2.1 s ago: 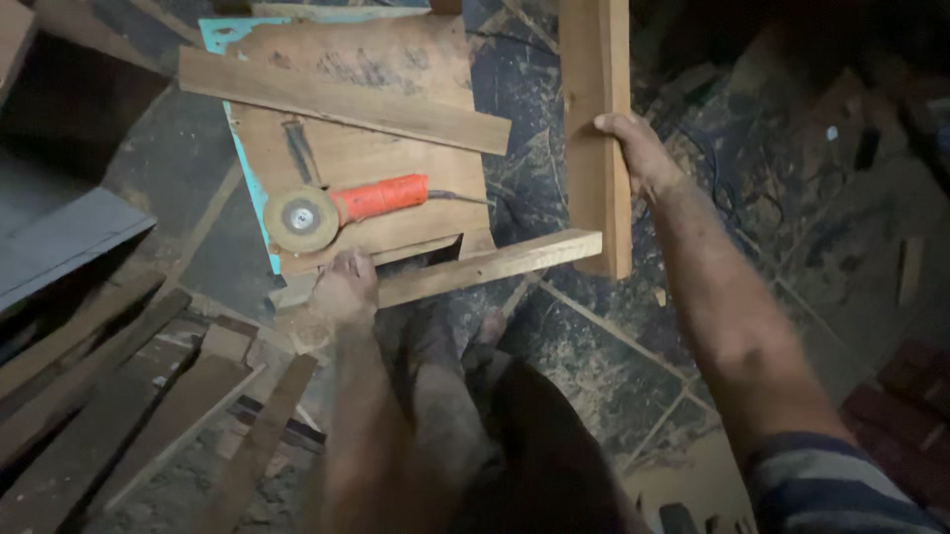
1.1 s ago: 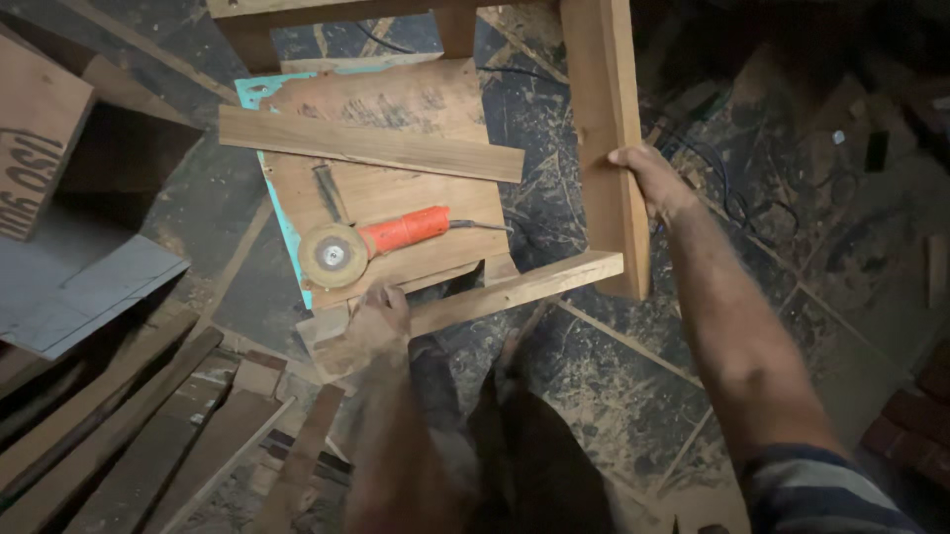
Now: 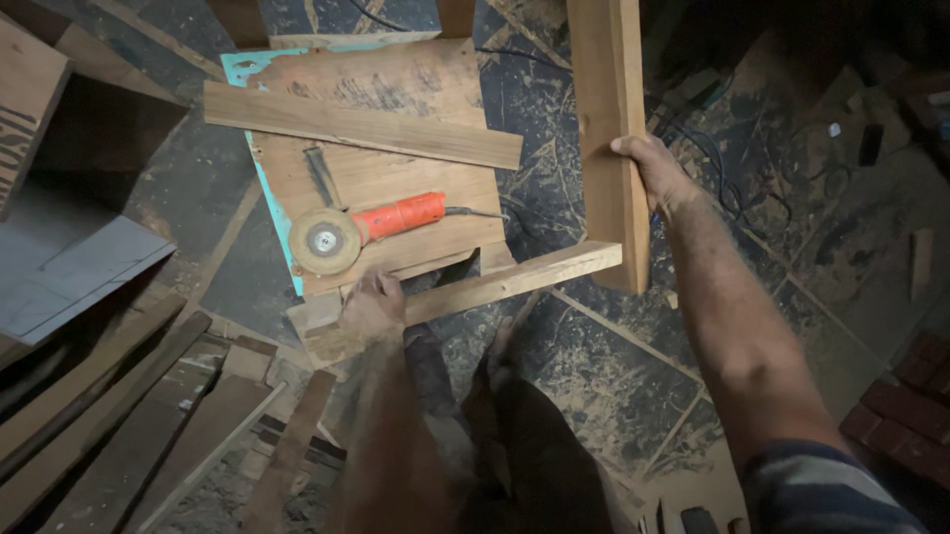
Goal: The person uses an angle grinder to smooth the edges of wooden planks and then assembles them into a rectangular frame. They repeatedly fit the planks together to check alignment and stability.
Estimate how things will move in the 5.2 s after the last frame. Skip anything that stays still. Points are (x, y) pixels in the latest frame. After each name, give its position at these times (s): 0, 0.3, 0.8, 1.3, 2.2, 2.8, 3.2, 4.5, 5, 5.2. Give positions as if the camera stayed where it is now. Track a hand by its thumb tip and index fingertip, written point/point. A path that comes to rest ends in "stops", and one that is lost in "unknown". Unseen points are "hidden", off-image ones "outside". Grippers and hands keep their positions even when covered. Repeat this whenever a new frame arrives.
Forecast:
smooth brown wooden plank: (610, 119) (610, 120) (605, 113) (605, 107) (602, 71) (622, 32) (631, 47) (623, 35) (616, 40) (615, 46)
left hand: (383, 272)/(380, 279) (383, 272)/(380, 281) (385, 274)/(379, 282) (387, 274)/(380, 282) (391, 267)/(387, 281) (391, 262)/(382, 271) (391, 265)/(385, 271) (600, 243)/(599, 235) (597, 273)/(592, 268) (524, 365)/(512, 364)
right hand: (617, 143)/(606, 135) (618, 144)/(605, 138) (614, 139)/(597, 136) (615, 138)/(598, 136) (618, 133)/(603, 136) (618, 131)/(604, 125) (623, 134)/(608, 125) (621, 126)/(606, 120) (613, 122)/(597, 119) (606, 116)/(592, 107)

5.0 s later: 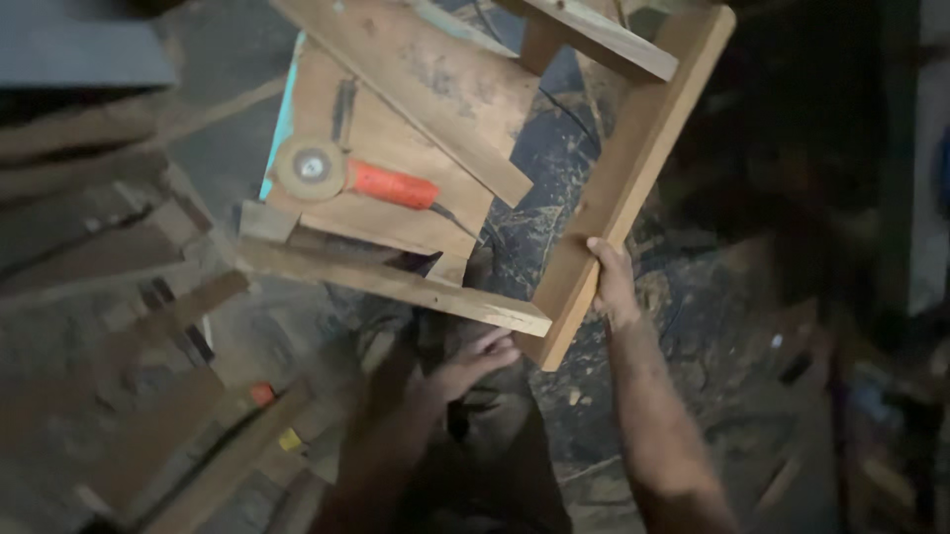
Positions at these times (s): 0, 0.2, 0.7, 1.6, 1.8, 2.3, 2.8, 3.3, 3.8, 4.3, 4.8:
smooth brown wooden plank: (629, 190) (626, 186) (620, 189) (322, 420) (209, 453) outside outside outside stops
pale wooden plank with dark stain: (237, 467) (237, 467) (237, 467) (237, 467) (237, 467) (237, 467) (237, 467) outside (94, 474) (278, 484) (376, 523)
left hand: (509, 353)/(509, 345) (403, 389)/(394, 382) (345, 490)/(338, 477) outside outside outside outside outside (86, 490)/(72, 487) outside outside
right hand: (595, 243)/(586, 230) (593, 234)/(588, 218) (595, 226)/(585, 213) (348, 385)/(327, 367) (220, 428)/(221, 411) (294, 421)/(320, 415) (320, 448)/(326, 431) (355, 453)/(364, 441) (346, 477)/(351, 464) (317, 483)/(313, 457) outside/(290, 527)

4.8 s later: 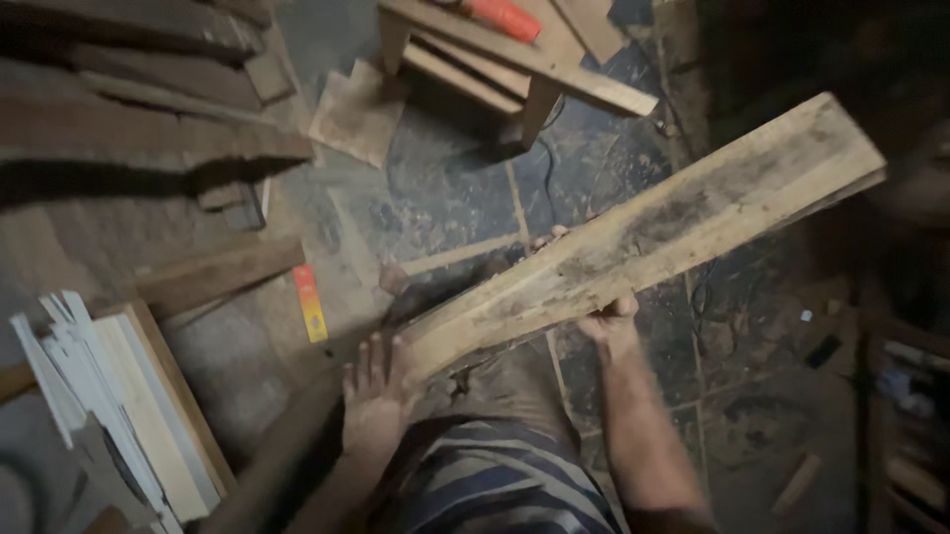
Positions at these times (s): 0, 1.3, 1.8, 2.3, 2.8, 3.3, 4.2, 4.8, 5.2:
pale wooden plank with dark stain: (638, 245) (420, 214) (417, 212) (442, 216) (653, 194) (762, 158) (762, 123) stops
left hand: (418, 392)/(400, 341) (335, 204)/(353, 193) (425, 251)/(439, 248) (396, 223)/(409, 212) (633, 196)/(651, 190) (599, 124)/(588, 123) (616, 108)/(605, 110) (618, 104)/(607, 111) (620, 101)/(610, 107)
right hand: (617, 304)/(567, 232) (569, 288)/(558, 277) (457, 255)/(456, 246) (590, 321)/(583, 298) (726, 282)/(654, 260) (782, 209)/(745, 207) (755, 175)/(722, 171) (785, 136)/(737, 135) (782, 141)/(737, 139)

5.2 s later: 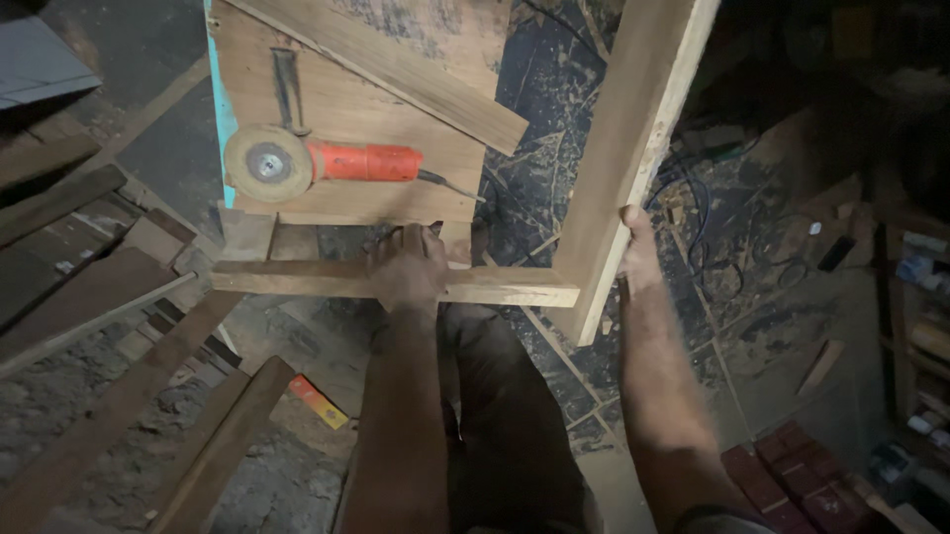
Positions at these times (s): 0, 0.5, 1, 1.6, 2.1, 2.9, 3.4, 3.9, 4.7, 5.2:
pale wooden plank with dark stain: (629, 136) (626, 133) (639, 116) (641, 114) (631, 124) (640, 113) (623, 181) (510, 408) (184, 504) (82, 509)
left hand: (423, 230)/(416, 237) (421, 230)/(416, 237) (423, 230)/(417, 235) (423, 229)/(417, 236) (427, 227)/(416, 238) (421, 222)/(409, 218) (412, 215)/(403, 215) (468, 386)/(457, 383) (213, 494)/(209, 481) (61, 480)/(41, 473)
right hand: (631, 212)/(591, 191) (626, 205)/(587, 188) (629, 203)/(591, 191) (631, 206)/(594, 191) (628, 202)/(600, 189) (624, 195)/(585, 178) (634, 209)/(598, 211) (524, 355)/(505, 360) (437, 477)/(427, 460) (493, 459)/(498, 438)

